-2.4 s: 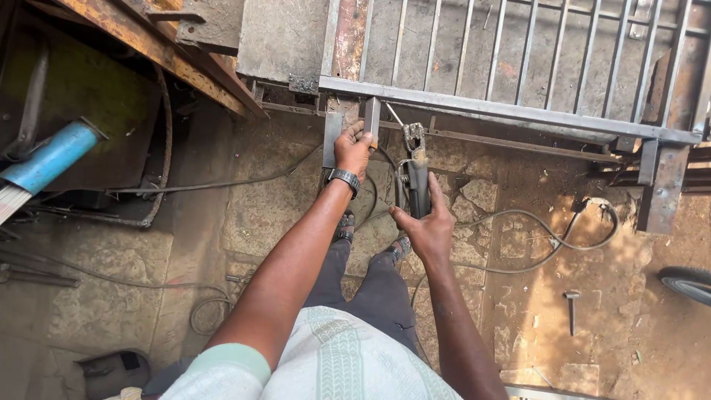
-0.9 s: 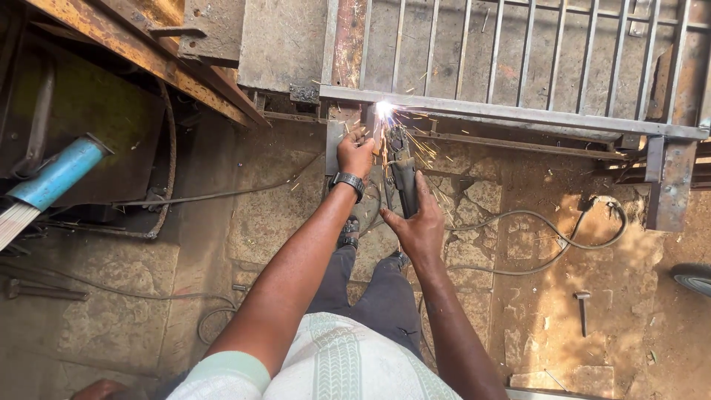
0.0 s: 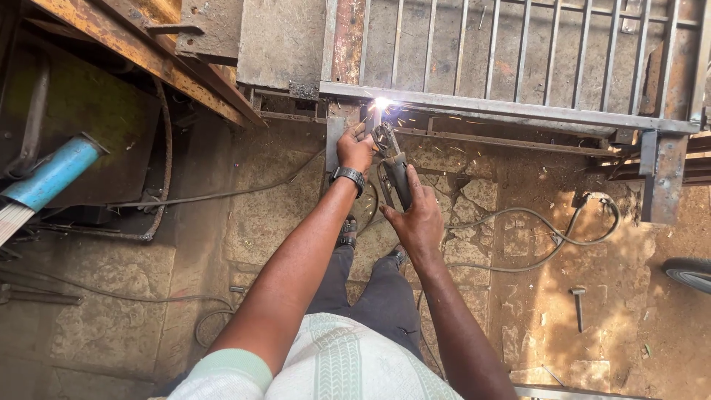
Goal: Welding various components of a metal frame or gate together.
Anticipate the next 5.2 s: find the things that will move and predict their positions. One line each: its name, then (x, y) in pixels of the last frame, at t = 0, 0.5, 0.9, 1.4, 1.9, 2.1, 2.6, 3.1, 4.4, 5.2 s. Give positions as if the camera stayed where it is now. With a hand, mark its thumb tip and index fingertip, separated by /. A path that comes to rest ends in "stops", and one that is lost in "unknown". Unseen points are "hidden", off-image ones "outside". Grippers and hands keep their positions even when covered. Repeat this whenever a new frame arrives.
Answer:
welding electrode holder: (393, 170) (394, 161) (396, 159) (395, 158) (397, 156) (399, 156) (400, 155) (401, 155) (407, 146) (391, 141)
left hand: (371, 135)/(365, 124) (371, 133)/(362, 127) (375, 138)/(360, 127) (376, 144)/(352, 130) stops
right hand: (382, 212)/(412, 166) (384, 208)/(413, 161) (384, 206)/(414, 158) (385, 204)/(413, 158) (386, 203)/(414, 156) (385, 201)/(417, 155) (385, 200)/(417, 155) (384, 199)/(417, 153) (388, 193)/(421, 147) (387, 192)/(411, 139)

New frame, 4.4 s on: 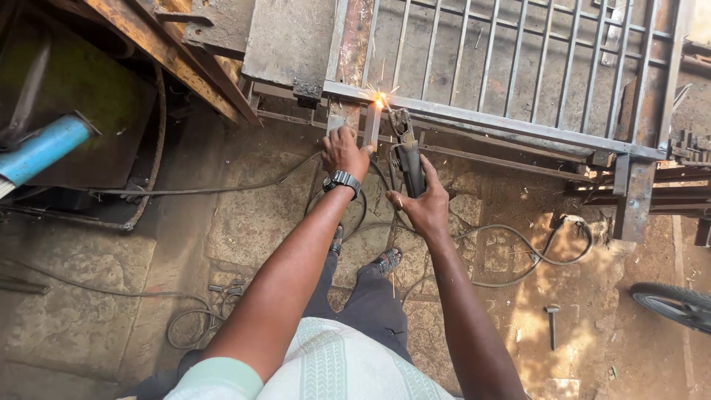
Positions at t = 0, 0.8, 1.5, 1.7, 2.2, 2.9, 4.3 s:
welding electrode holder: (408, 153) (392, 147) (391, 148) (389, 148) (388, 147) (391, 146) (396, 146)
left hand: (371, 149)/(352, 136) (369, 147)/(349, 133) (368, 147)/(350, 134) (371, 146)/(350, 133) (370, 145)/(349, 131) (370, 147)/(344, 131) (340, 149)/(326, 143)
right hand: (385, 198)/(421, 156) (383, 197)/(412, 148) (382, 197)/(409, 148) (382, 197)/(407, 148) (383, 197)/(407, 148) (386, 195)/(410, 147) (389, 192)/(414, 145)

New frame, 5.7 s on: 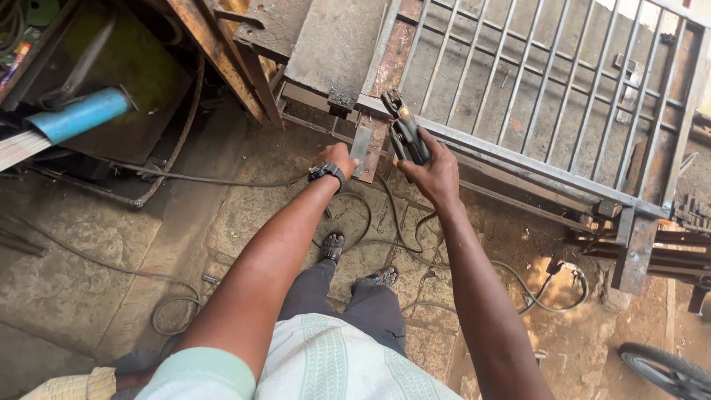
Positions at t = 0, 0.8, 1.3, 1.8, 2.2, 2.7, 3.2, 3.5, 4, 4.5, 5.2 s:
welding electrode holder: (404, 128) (392, 119) (390, 119) (392, 119) (393, 117) (393, 118) (393, 116) (395, 116) (395, 115) (395, 113) (467, 145)
left hand: (357, 162)/(345, 157) (355, 160)/(347, 153) (355, 158)/(346, 149) (356, 158)/(346, 149) (355, 158)/(345, 151) (354, 157)/(344, 148) (355, 157)/(342, 148) (355, 157)/(343, 147) (356, 156)/(343, 147) (354, 155)/(343, 147) (363, 143)/(347, 139)
right hand: (403, 166)/(428, 129) (389, 159)/(409, 118) (392, 160)/(410, 118) (394, 159)/(410, 118) (394, 159)/(411, 119) (392, 159)/(411, 117) (391, 158)/(412, 117) (392, 157)/(412, 116) (394, 155)/(413, 114) (394, 155)/(413, 113) (449, 181)/(489, 154)

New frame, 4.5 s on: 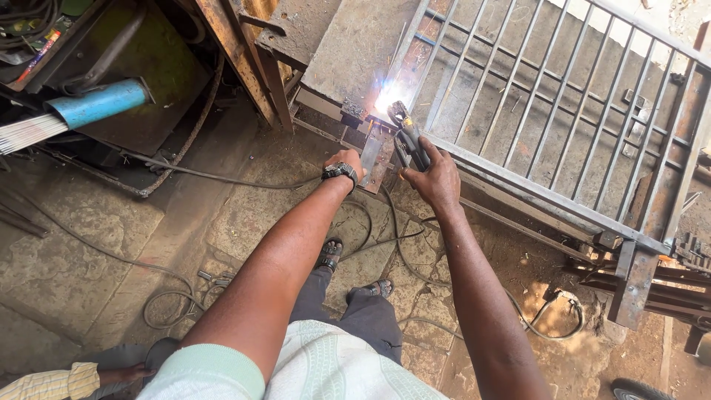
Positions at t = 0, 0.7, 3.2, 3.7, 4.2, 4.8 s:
welding electrode holder: (408, 136) (473, 174) hidden hidden outside (472, 385)
short square metal tube piece: hidden hidden hidden hidden (689, 230) (636, 267)
right hand: (402, 175)/(425, 138) (453, 206)/(493, 185) unknown

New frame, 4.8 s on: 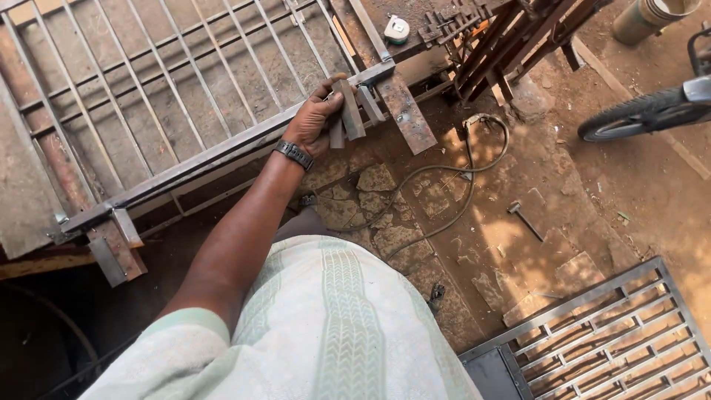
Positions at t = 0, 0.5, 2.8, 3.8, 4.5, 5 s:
welding electrode holder: (435, 300) (454, 292) outside outside stops
short square metal tube piece: (350, 111) (320, 129) outside outside stops
short square metal tube piece: (336, 131) (298, 151) outside outside stops
left hand: (339, 94)/(343, 77) (309, 112)/(309, 104) outside outside outside outside
right hand: (417, 316)/(423, 318) (433, 302)/(440, 299) outside outside outside outside

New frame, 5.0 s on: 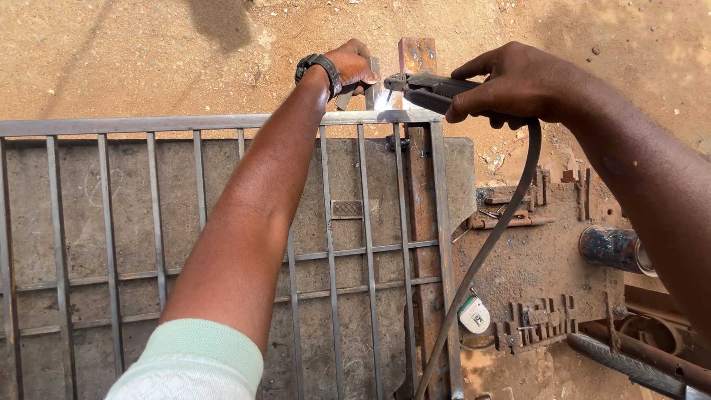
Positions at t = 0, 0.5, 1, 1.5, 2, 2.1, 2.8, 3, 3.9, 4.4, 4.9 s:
left hand: (374, 77)/(370, 58) (376, 81)/(372, 61) (380, 82)/(375, 60) (383, 81)/(377, 60) (383, 84)/(377, 61) (383, 83)/(377, 61) (387, 73)/(381, 63) (384, 71)/(377, 61) (384, 62)/(380, 62) (378, 63)/(377, 58) (319, 165)/(307, 147)
right hand: (459, 120)/(464, 79) (453, 124)/(459, 82) (454, 122)/(459, 83) (459, 118)/(464, 86) (459, 113)/(464, 83) (459, 113)/(464, 85) (463, 111)/(468, 87) (458, 110)/(468, 85) (461, 108)/(467, 84) (462, 111)/(464, 81) (446, 122)/(450, 76)

